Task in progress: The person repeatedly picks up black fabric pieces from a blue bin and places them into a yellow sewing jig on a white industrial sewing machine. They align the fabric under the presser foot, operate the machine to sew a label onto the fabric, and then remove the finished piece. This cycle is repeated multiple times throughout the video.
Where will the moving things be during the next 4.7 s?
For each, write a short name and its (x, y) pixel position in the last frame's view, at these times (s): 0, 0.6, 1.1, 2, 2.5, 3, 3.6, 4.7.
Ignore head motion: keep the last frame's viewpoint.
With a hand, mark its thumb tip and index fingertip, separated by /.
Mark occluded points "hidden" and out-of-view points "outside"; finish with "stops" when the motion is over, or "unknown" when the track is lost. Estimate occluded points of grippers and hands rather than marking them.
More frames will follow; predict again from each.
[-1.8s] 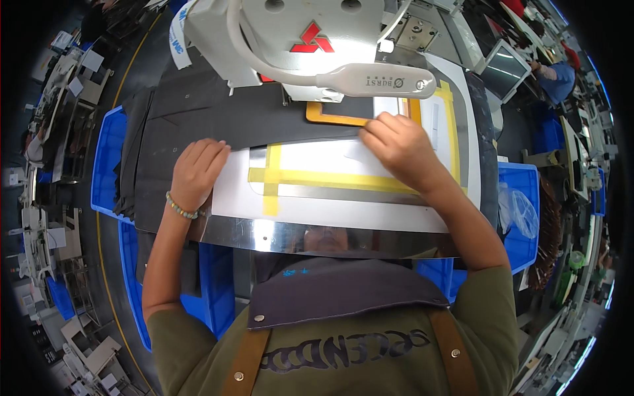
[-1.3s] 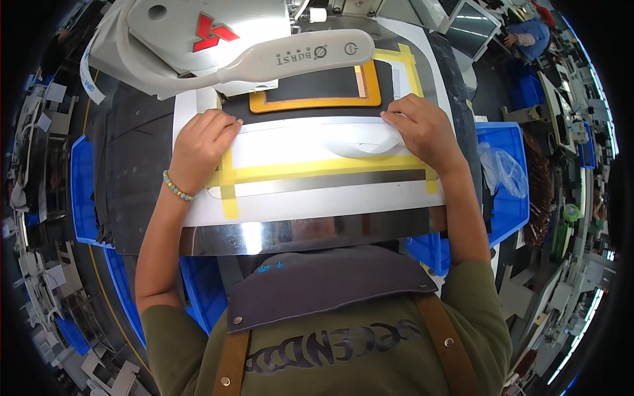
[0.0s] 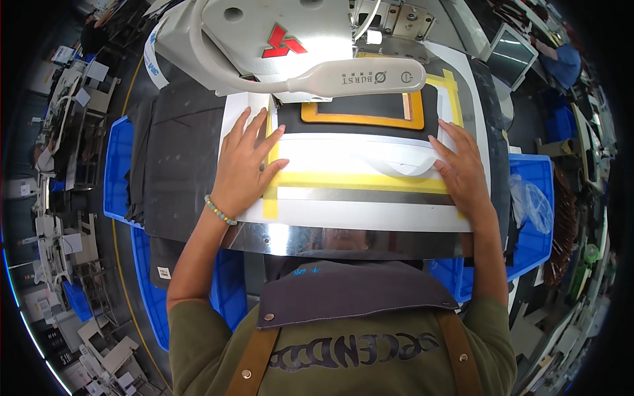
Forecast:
small black fabric patch with white label: hidden hidden hidden (492, 220) (501, 158) (448, 167) (475, 170) (350, 104)
left hand: (284, 162)/(281, 129) (284, 164)/(285, 127) (270, 163)/(273, 131) (246, 148)/(254, 131) (241, 141)/(248, 123) (233, 150)/(240, 134) (250, 144)/(257, 128) (296, 109)/(298, 98)
right hand: (436, 160)/(433, 140) (444, 155)/(443, 133) (434, 162)/(432, 147) (484, 229)/(488, 227) (527, 180)/(524, 161) (489, 155)/(482, 147) (477, 172)/(482, 166) (357, 87)/(352, 82)

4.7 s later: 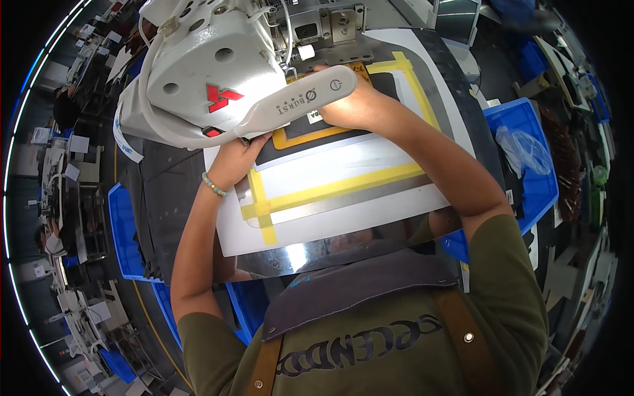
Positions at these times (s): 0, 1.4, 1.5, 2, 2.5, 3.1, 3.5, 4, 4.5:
small black fabric patch with white label: (315, 115) (316, 103) (316, 102) (312, 103) (312, 134) (327, 141) (328, 139) (326, 140) (312, 142)
left hand: (268, 135)/(267, 124) (254, 134)/(254, 118) (254, 134)/(254, 117) (246, 132)/(249, 117) (230, 131)/(235, 114) (262, 169)/(273, 158) (335, 176)/(343, 140) stops
right hand: (316, 97)/(310, 94) (310, 124)/(291, 130) (310, 123)/(291, 129) (303, 113)/(285, 113) (307, 133)/(289, 135) (374, 139)/(358, 125) (375, 144)/(361, 127) (369, 136)/(361, 127) (354, 139)/(347, 133)

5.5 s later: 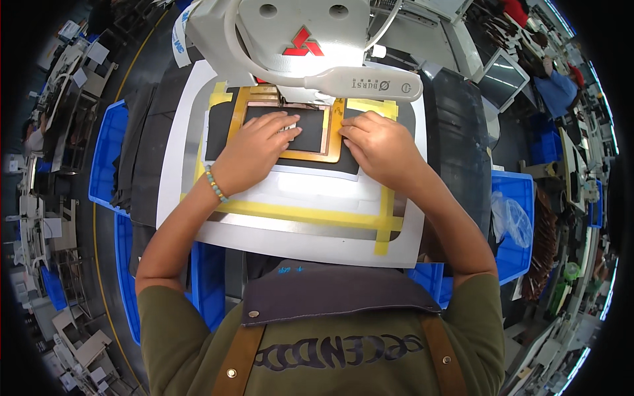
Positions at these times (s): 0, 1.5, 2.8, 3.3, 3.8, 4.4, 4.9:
small black fabric patch with white label: (285, 130) (288, 126) (272, 126) (272, 110) (293, 101) stops
left hand: (284, 146)/(295, 133) (290, 129)/(304, 114) (294, 147)/(308, 131) (289, 137)/(305, 126) (286, 109)/(304, 107) (218, 93)/(213, 77) (232, 112)/(219, 117)
right hand: (354, 144)/(345, 132) (318, 108)/(315, 97) (329, 165)/(317, 151) (333, 148)/(317, 132) (356, 117)/(348, 106) (346, 121)/(343, 109) (365, 127)/(359, 122)

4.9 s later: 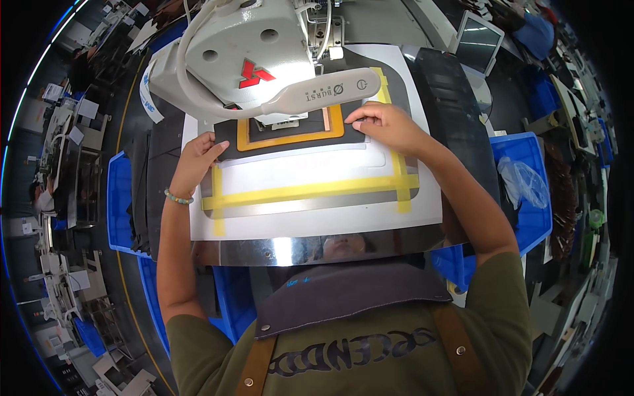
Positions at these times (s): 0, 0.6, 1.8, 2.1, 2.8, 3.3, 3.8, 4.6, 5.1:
black fabric panel: (289, 132) (340, 125) (188, 286) (173, 283) stops
small black fabric patch with white label: (286, 124) (337, 116) (177, 291) stops
white backing paper strip: hidden hidden hidden (362, 161) (360, 157) (334, 175) (338, 178) (329, 122) (341, 115)
left hand: (228, 142)/(217, 149) (270, 138)/(262, 144) (155, 292)/(153, 292) (126, 260)/(119, 259) (353, 170)/(346, 145) (320, 165)/(324, 160) (292, 151)/(292, 144) (308, 172)/(296, 140) (308, 166)/(296, 137)
right hand: (356, 127)/(349, 124) (401, 125)/(397, 122) (404, 128)/(399, 128) (392, 154)/(388, 148) (382, 161)/(383, 156) (353, 177)/(351, 169) (351, 188)/(356, 180) (324, 123)/(322, 120) (367, 104)/(365, 108)

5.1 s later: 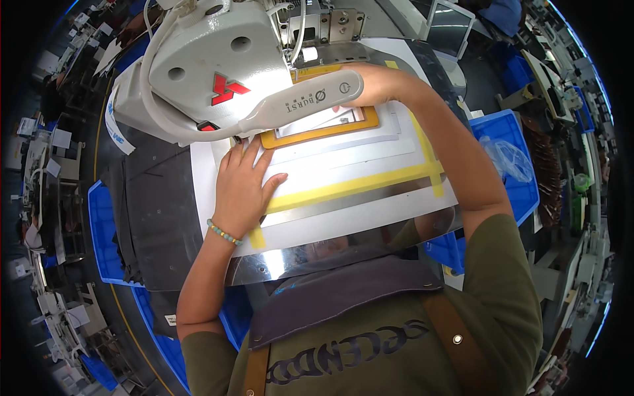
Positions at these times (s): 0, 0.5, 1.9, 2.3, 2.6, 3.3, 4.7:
bunch of black fabric panels: (121, 218) (121, 218) (121, 205) (135, 200) (154, 181) (150, 204) (150, 204)
black fabric panel: hidden hidden hidden hidden (169, 168) (159, 183) (322, 123)
left hand: (284, 177)/(269, 147) (280, 175)/(268, 147) (110, 209)/(115, 212) (145, 195)/(146, 193) (174, 185)/(174, 181) (175, 210)/(171, 206) (262, 165)/(265, 158)
right hand: (338, 104)/(336, 109) (349, 111)/(353, 114) (388, 167)/(382, 142) (333, 204)/(319, 194) (240, 225)/(217, 203) (193, 181)/(188, 158) (404, 134)/(398, 126)

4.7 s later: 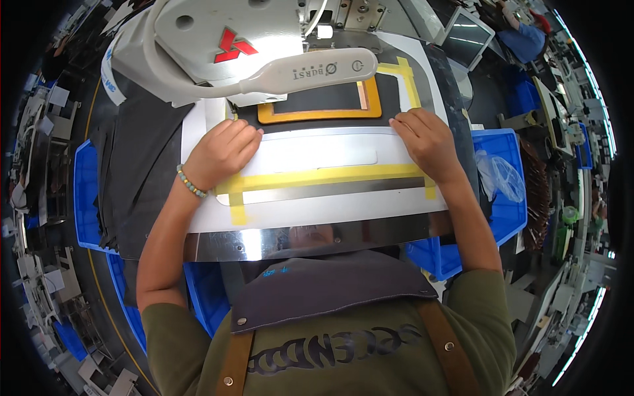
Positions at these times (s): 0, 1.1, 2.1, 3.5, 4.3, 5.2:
small black fabric patch with white label: hidden hidden hidden (297, 107) (318, 95) (308, 96)
left hand: (251, 141)/(255, 134) (238, 166)/(238, 134) (219, 159)/(226, 134) (258, 114)/(262, 106) (253, 113)/(257, 104) (221, 106)/(224, 92)
right hand: (402, 131)/(397, 123) (395, 153)/(394, 128) (499, 176)/(498, 176) (302, 94)/(295, 90) (295, 131)/(270, 140) (302, 122)/(277, 117)

